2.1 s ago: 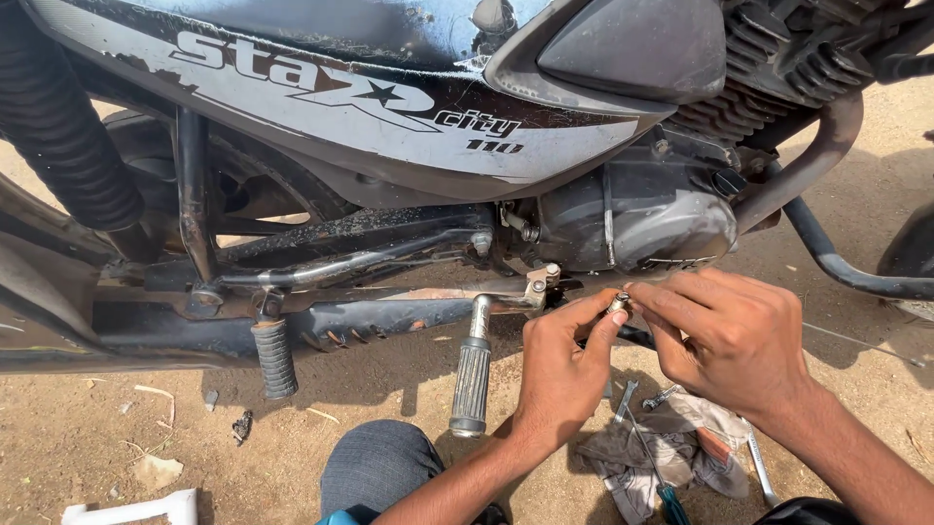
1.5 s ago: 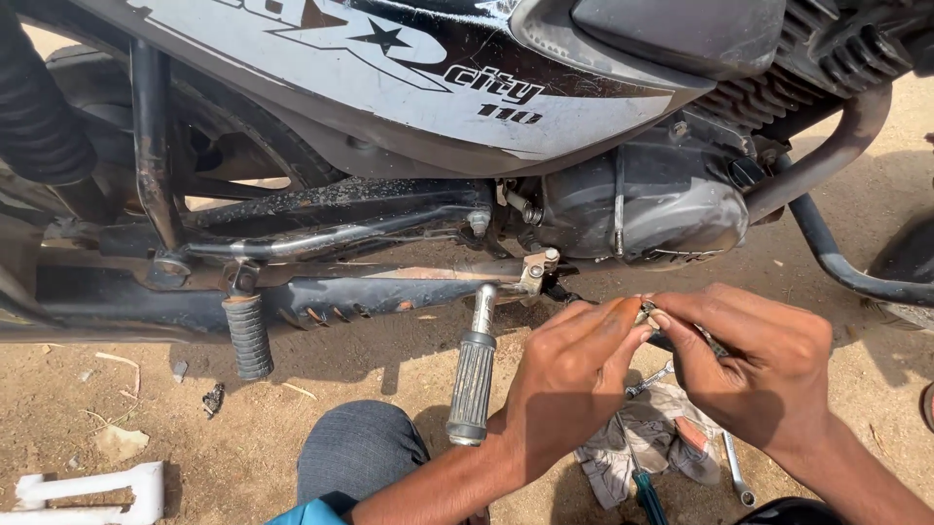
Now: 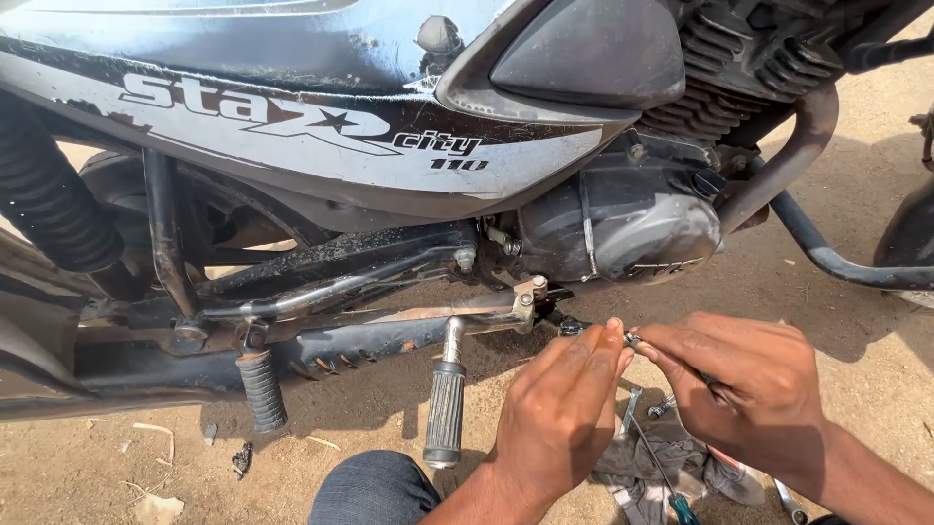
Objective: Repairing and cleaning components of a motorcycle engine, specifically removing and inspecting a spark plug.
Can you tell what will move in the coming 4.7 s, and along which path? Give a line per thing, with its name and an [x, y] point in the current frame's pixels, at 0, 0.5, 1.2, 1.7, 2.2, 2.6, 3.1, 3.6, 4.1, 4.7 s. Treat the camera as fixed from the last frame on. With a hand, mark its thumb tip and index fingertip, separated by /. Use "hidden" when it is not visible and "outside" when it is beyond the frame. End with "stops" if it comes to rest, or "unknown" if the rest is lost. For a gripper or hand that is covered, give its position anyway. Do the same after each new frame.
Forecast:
spark plug: [629, 340] [623, 378] [586, 303] [582, 301] [582, 297] [587, 304] [615, 362] [610, 352] [619, 359] [615, 374]
thin metal wire: [709, 378] [741, 368] [720, 348] [732, 354] [729, 352] [708, 350] [702, 393] [811, 350] [705, 379] [714, 365]
left hand: [618, 361]/[611, 323] [631, 366]/[635, 336] [600, 301]/[594, 293] [593, 300]/[586, 290] [596, 299]/[591, 290] [595, 309]/[591, 296] [618, 374]/[616, 344] [609, 367]/[602, 332] [617, 386]/[609, 344] [622, 389]/[617, 357]
right hand: [650, 346]/[639, 329] [670, 356]/[655, 323] [679, 321]/[672, 296] [682, 326]/[678, 299] [678, 324]/[673, 298] [658, 329]/[652, 300] [645, 367]/[628, 333] [652, 360]/[630, 329] [640, 371]/[630, 347] [658, 374]/[640, 359]

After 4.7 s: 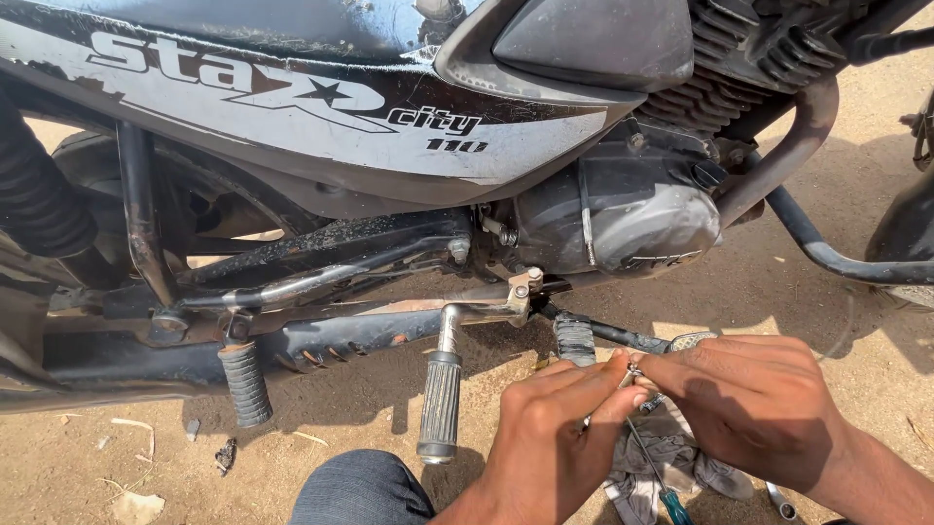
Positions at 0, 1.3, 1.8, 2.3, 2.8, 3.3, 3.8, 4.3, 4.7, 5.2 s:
spark plug: [625, 381] [584, 278] [587, 274] [640, 368] [647, 395] [639, 399] [648, 383] [602, 281] [590, 282] [572, 292]
thin metal wire: [730, 372] [749, 353] [743, 356] [760, 410] [768, 391] [862, 376] [858, 376] [760, 351] [714, 324] [654, 285]
left hand: [632, 396]/[627, 363] [597, 279]/[589, 265] [596, 278]/[589, 264] [651, 378]/[653, 344] [666, 405]/[671, 375] [662, 411]/[658, 375] [663, 415]/[641, 356] [610, 290]/[602, 278] [597, 287]/[592, 276] [587, 291]/[579, 277]
right hand: [669, 381]/[651, 365] [695, 326]/[685, 305] [685, 329]/[676, 310] [686, 369]/[677, 338] [696, 377]/[673, 348] [684, 381]/[663, 355] [687, 385]/[661, 362] [700, 319]/[688, 301] [677, 316]/[670, 292] [574, 246]/[587, 256]

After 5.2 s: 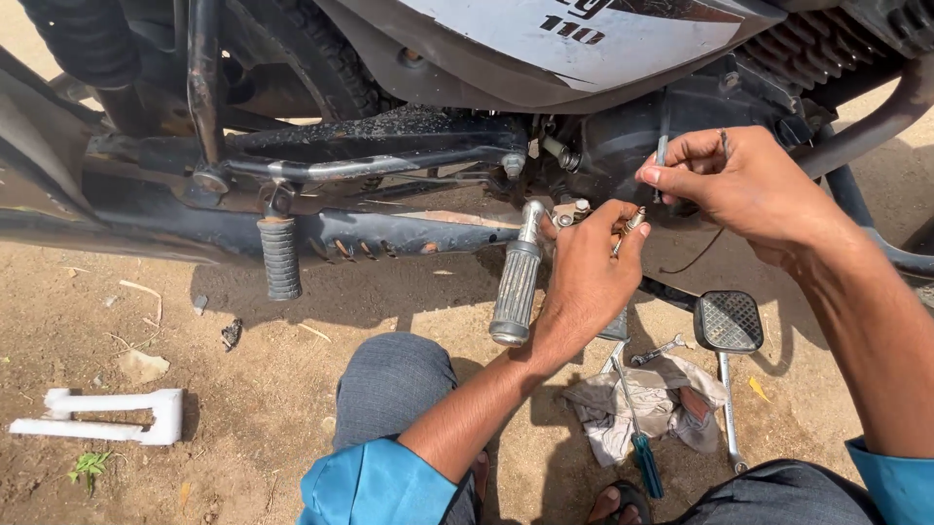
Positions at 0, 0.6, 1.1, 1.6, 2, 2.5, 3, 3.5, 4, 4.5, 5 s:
spark plug: [628, 229] [623, 224] [633, 239] [744, 324] [761, 336] [734, 344] [765, 330] [764, 327] [712, 361] [698, 351] [735, 342]
thin metal wire: [718, 230] [700, 234] [758, 239] [860, 382] [874, 378] outside [872, 377] [860, 373] [867, 383] [893, 380] [809, 374]
left hand: [645, 228]/[637, 216] [636, 228]/[627, 213] [646, 248]/[646, 234] [758, 343]/[751, 304] [767, 359]/[766, 316] [742, 369]/[732, 334] [771, 342]/[769, 303] [760, 350]/[762, 311] [715, 370]/[717, 339] [701, 375]/[692, 348] [714, 367]/[720, 335]
right hand: [645, 179]/[654, 194] [644, 184]/[649, 186] [709, 180]/[694, 176] [781, 345]/[772, 290] [793, 344]/[786, 307] [799, 355]/[785, 307] [782, 351]/[776, 309] [778, 342]/[777, 310] [783, 374]/[768, 340] [775, 372]/[765, 339] [744, 363]/[723, 347]

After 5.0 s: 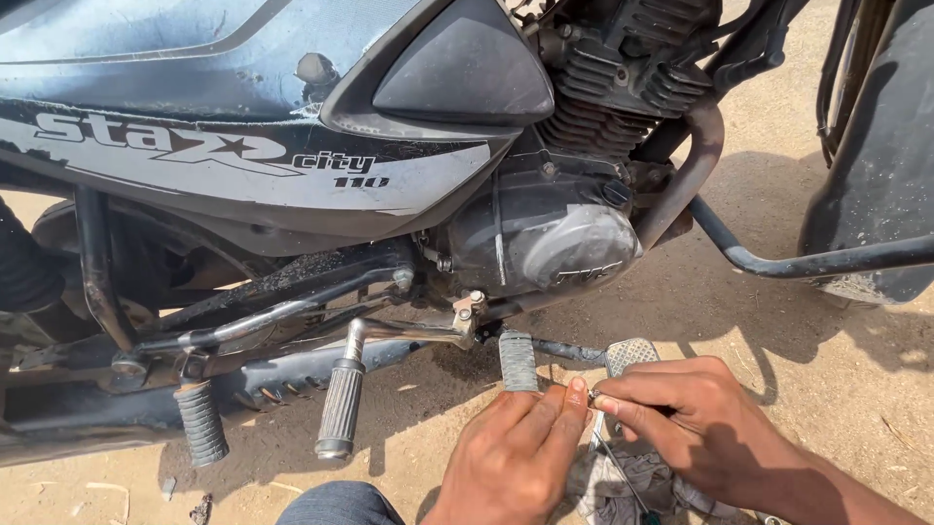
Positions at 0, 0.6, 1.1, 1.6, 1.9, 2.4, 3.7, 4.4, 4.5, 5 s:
spark plug: [591, 400] [610, 463] [611, 465] [603, 479] [592, 518] [602, 489] [498, 313] [566, 407] [590, 410] [578, 438]
thin metal wire: [671, 411] [697, 455] [687, 453] [685, 454] [702, 495] [702, 486] [550, 323] [657, 430] [675, 440] [672, 450]
left hand: [582, 428]/[576, 396] [589, 484]/[596, 442] [595, 517]/[599, 452] [594, 499]/[597, 461] [591, 493]/[587, 469] [594, 518]/[581, 505] [502, 311]/[499, 300] [574, 413]/[568, 389] [586, 431]/[580, 401] [563, 464]/[577, 379]
right hand: [615, 415]/[597, 403] [632, 470]/[616, 457] [640, 487]/[630, 486] [659, 465]/[611, 424] [647, 493]/[612, 462] [643, 503]/[608, 465] [494, 263]/[507, 264] [597, 410]/[571, 379] [610, 420]/[584, 387] [628, 422]/[616, 399]

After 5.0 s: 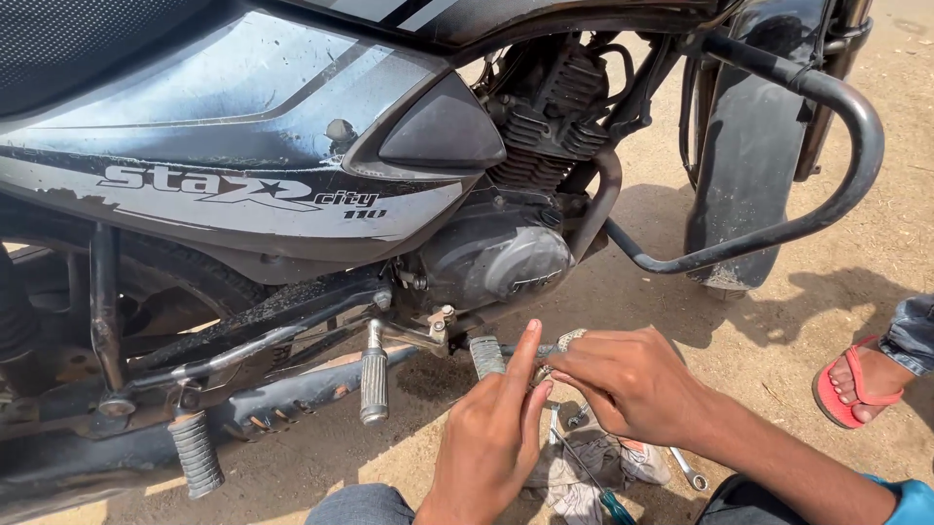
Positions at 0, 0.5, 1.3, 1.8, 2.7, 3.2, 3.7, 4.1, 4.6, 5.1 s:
spark plug: [541, 375] [561, 415] [549, 452] [548, 444] hidden hidden hidden [654, 392] [682, 407] [655, 410]
thin metal wire: [613, 379] [655, 418] [674, 349] [683, 371] hidden hidden [912, 349] [736, 377] [735, 418] [710, 430]
left hand: [533, 400]/[535, 327] [586, 421]/[585, 377] [551, 425]/[564, 368] [554, 446]/[544, 389] unknown
right hand: [579, 365]/[567, 348] [614, 402]/[600, 382] [595, 436]/[562, 403] [588, 438]/[564, 410] unknown

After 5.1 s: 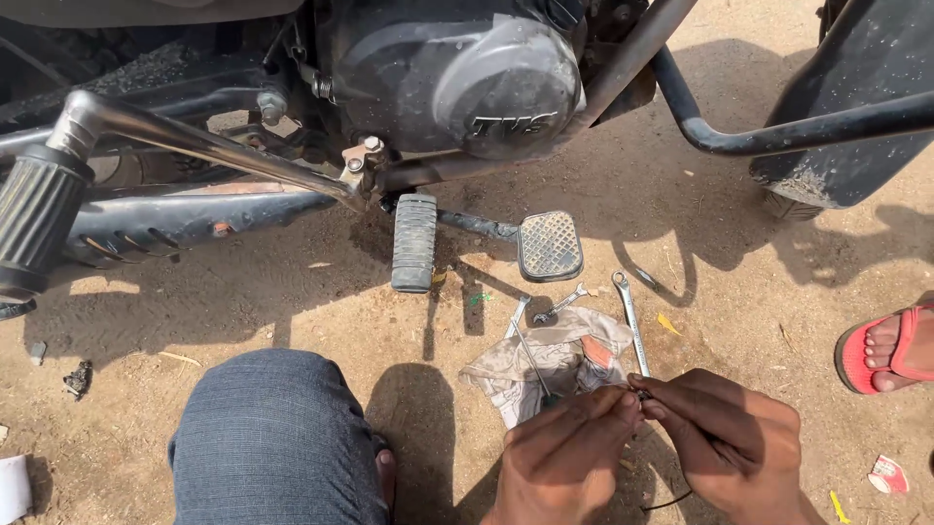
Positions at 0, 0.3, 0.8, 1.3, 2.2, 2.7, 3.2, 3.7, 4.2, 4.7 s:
spark plug: [638, 397] [617, 423] [618, 402] [598, 394] hidden hidden [556, 483] [611, 379] [597, 381] [573, 376]
thin metal wire: [708, 445] [706, 432] [679, 436] [684, 428] [745, 397] [703, 394] [709, 380] [692, 399] [682, 418] [752, 387]
left hand: [633, 425]/[635, 399] [641, 435]/[626, 386] [611, 423]/[606, 394] [590, 418]/[593, 396] unknown
right hand: [660, 392]/[656, 371] [653, 401]/[647, 373] [636, 400]/[630, 377] [628, 409]/[618, 391] [707, 359]/[700, 341] [695, 312]/[689, 299] [686, 343]/[669, 328] [631, 385]/[624, 363] [627, 390]/[619, 371] [617, 370]/[607, 362]

